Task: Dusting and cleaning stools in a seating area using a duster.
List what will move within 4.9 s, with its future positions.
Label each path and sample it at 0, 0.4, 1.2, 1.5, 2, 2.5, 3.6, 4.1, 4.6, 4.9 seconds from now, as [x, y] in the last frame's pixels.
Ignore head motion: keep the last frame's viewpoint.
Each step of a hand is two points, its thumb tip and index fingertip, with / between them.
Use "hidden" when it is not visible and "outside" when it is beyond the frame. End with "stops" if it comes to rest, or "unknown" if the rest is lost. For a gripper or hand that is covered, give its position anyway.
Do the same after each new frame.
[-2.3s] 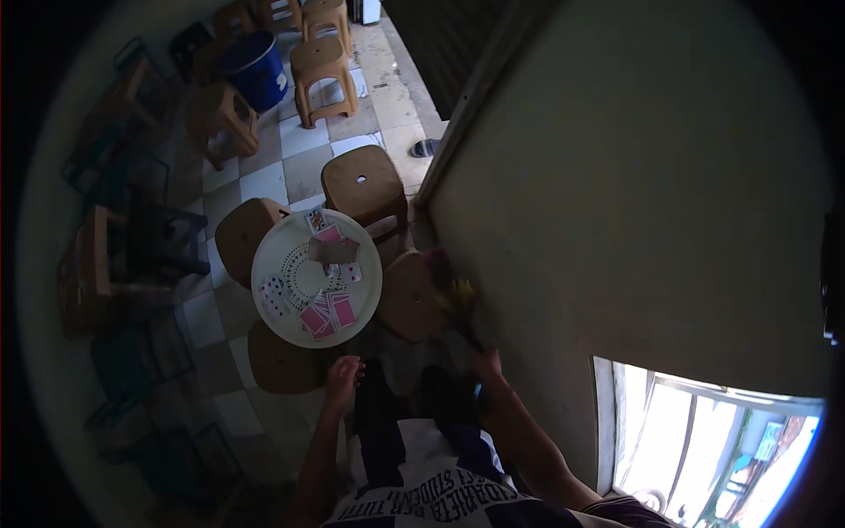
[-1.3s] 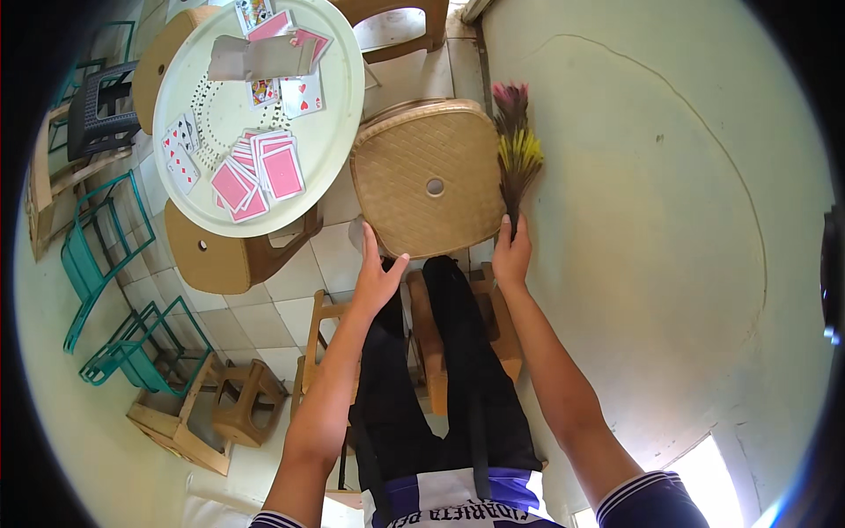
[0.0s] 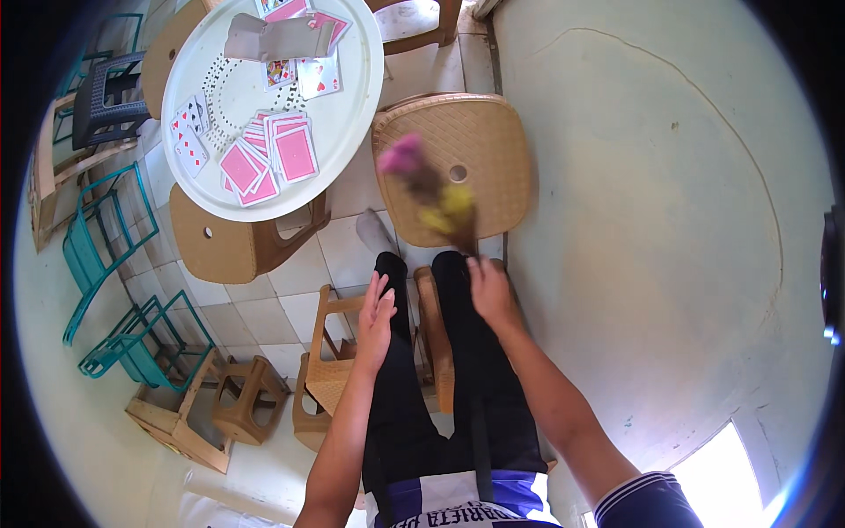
pink, yellow and brown feather duster: [449, 211] [398, 238] [500, 199] [445, 216] [507, 149] [515, 166] [504, 124] [514, 133] [509, 157] [485, 151]
right hand: [479, 258]/[483, 262] [441, 278]/[451, 281] [487, 255]/[489, 262] [470, 264]/[473, 273] [486, 208]/[465, 212] [488, 236]/[467, 231] [495, 195]/[477, 200] [498, 196]/[482, 205] [487, 225]/[482, 241] [482, 214]/[480, 229]

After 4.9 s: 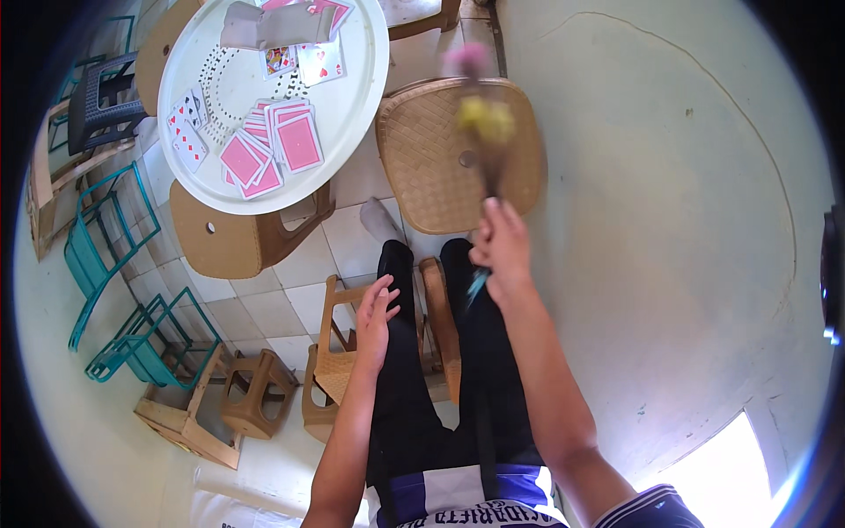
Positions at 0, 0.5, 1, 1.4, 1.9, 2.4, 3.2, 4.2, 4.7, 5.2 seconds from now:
pink, yellow and brown feather duster: [487, 139] [501, 140] [496, 129] [408, 173] [411, 168] [422, 117] [426, 249] [429, 232] [534, 199] [501, 199]
left hand: [382, 290]/[388, 277] [379, 293]/[388, 280] [377, 295]/[385, 281] [376, 297]/[384, 284] [370, 300]/[378, 286] [368, 305]/[374, 290] [359, 298]/[367, 284] [302, 292]/[313, 279] [345, 281]/[352, 272] [376, 288]/[384, 279]
right hand: [486, 203]/[485, 218] [502, 211]/[491, 211] [495, 197]/[486, 205] [463, 220]/[463, 231] [467, 216]/[473, 216] [478, 170]/[476, 159] [491, 219]/[483, 207] [508, 236]/[507, 226] [494, 240]/[491, 248] [488, 249]/[488, 255]

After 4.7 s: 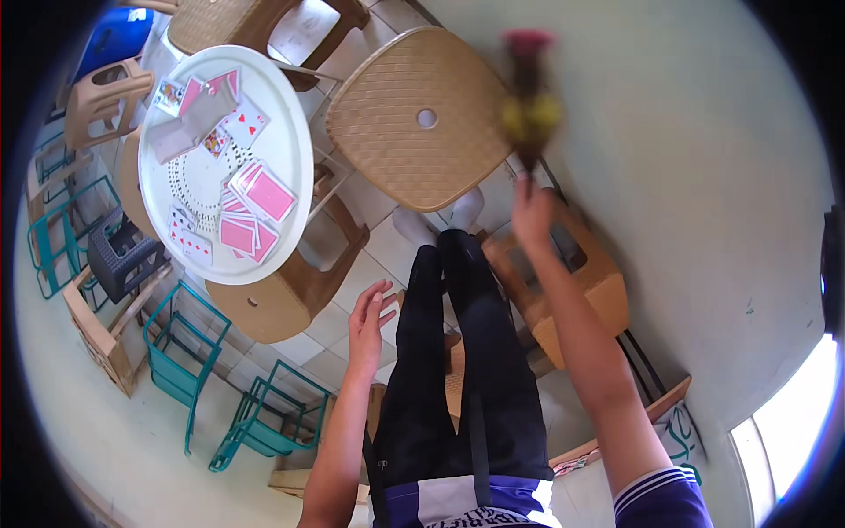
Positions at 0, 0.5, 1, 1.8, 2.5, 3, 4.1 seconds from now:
pink, yellow and brown feather duster: [529, 121] [497, 139] [524, 144] [447, 206] [303, 291] [281, 291] [278, 286]
tan plastic stool: [261, 300] [261, 300] [261, 300] [261, 300] [261, 300] [264, 297] [248, 314]
left hand: [376, 294]/[385, 281] [407, 287]/[416, 275] [394, 288]/[403, 274] [384, 298]/[394, 283] [271, 343]/[268, 330] [270, 329]/[263, 317] [275, 358]/[264, 341]
right hand: [513, 183]/[517, 193] [512, 195]/[518, 201] [518, 200]/[520, 208] [491, 234]/[499, 238] [349, 311]/[339, 297] [326, 316]/[306, 297] [309, 332]/[316, 330]

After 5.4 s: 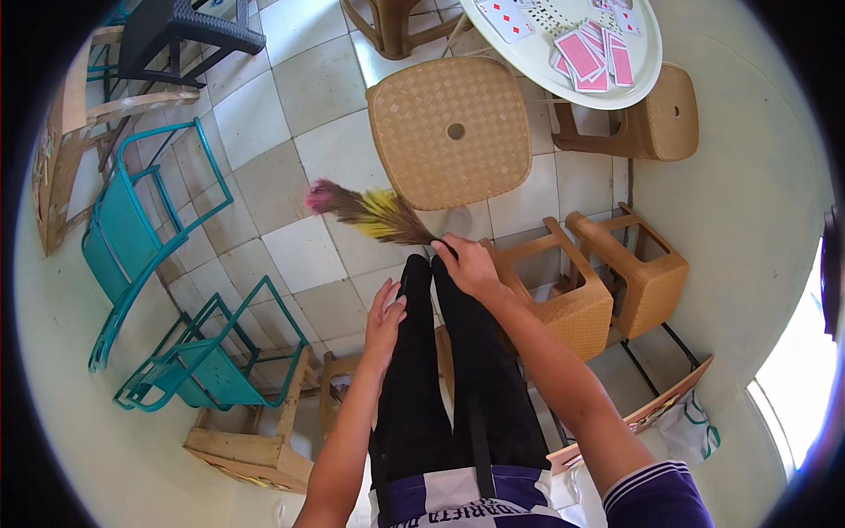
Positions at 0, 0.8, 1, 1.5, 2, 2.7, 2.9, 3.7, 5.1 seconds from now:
pink, yellow and brown feather duster: [383, 216] [523, 153] [383, 220] [400, 134] [418, 123] [481, 102] [481, 107] [516, 107] [414, 141]
right hand: [444, 238]/[451, 244] [492, 215]/[488, 224] [450, 240]/[460, 246] [441, 188]/[438, 204] [466, 173]/[465, 194] [487, 169]/[480, 195] [486, 172]/[478, 197] [498, 150]/[490, 167] [491, 134]/[497, 127]

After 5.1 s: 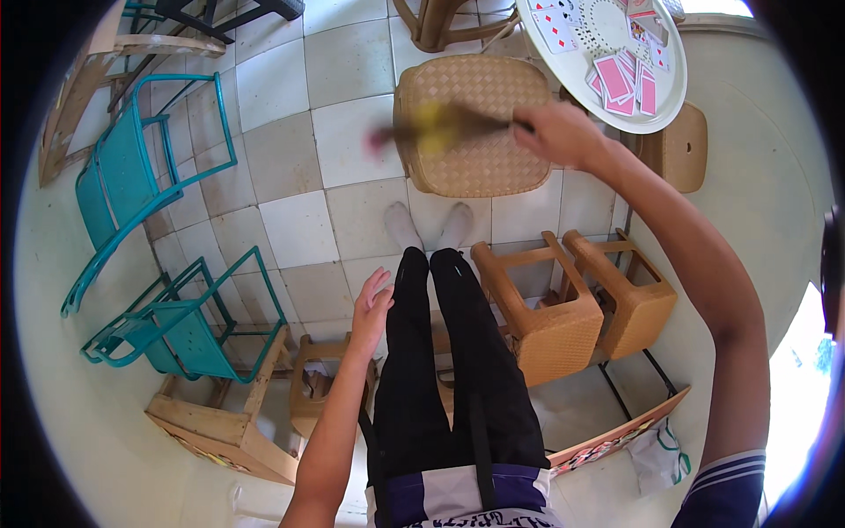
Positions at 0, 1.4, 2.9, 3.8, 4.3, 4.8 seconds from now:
pink, yellow and brown feather duster: [446, 127] [466, 187] [428, 203] [562, 190] [560, 174] [554, 184]
left hand: [389, 287]/[382, 267] [398, 264]/[391, 247] [408, 272]/[405, 259] stops
right hand: [522, 133]/[528, 129] [481, 230]/[485, 232] [471, 240]/[473, 242] [523, 204]/[512, 209] [522, 184]/[510, 186] [522, 214]/[509, 217]

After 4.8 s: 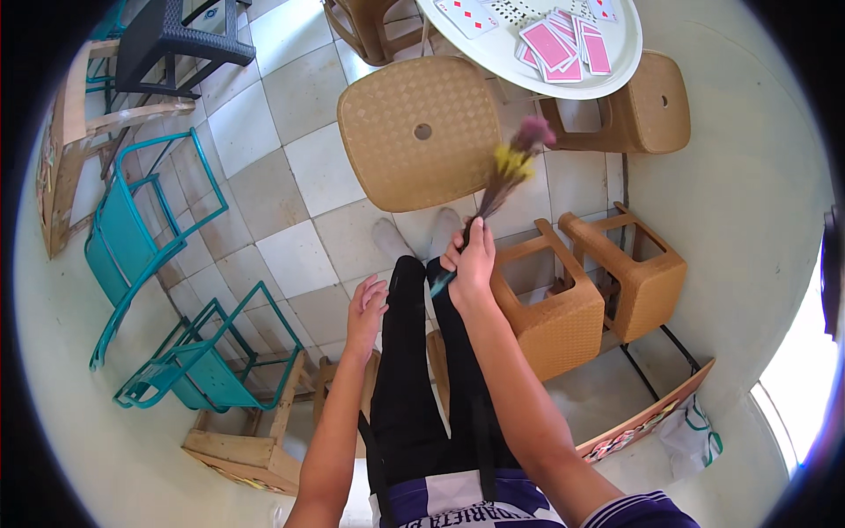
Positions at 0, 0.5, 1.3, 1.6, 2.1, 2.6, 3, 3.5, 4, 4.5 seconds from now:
pink, yellow and brown feather duster: [506, 174] [489, 146] [505, 221] [519, 260] [455, 237] [156, 207] [86, 174] hidden hidden hidden
left hand: [379, 290]/[376, 276] [379, 289]/[377, 274] [377, 301]/[377, 285] [405, 358]/[407, 333] [304, 407]/[306, 368] [145, 388]/[143, 361] [111, 350]/[113, 328] [45, 223]/[52, 199] unknown
right hand: [477, 213]/[464, 219] [472, 197]/[459, 209] [504, 280]/[498, 295] [547, 328]/[544, 338] [521, 346]/[514, 360] [287, 345]/[308, 370] [143, 291]/[179, 298] unknown

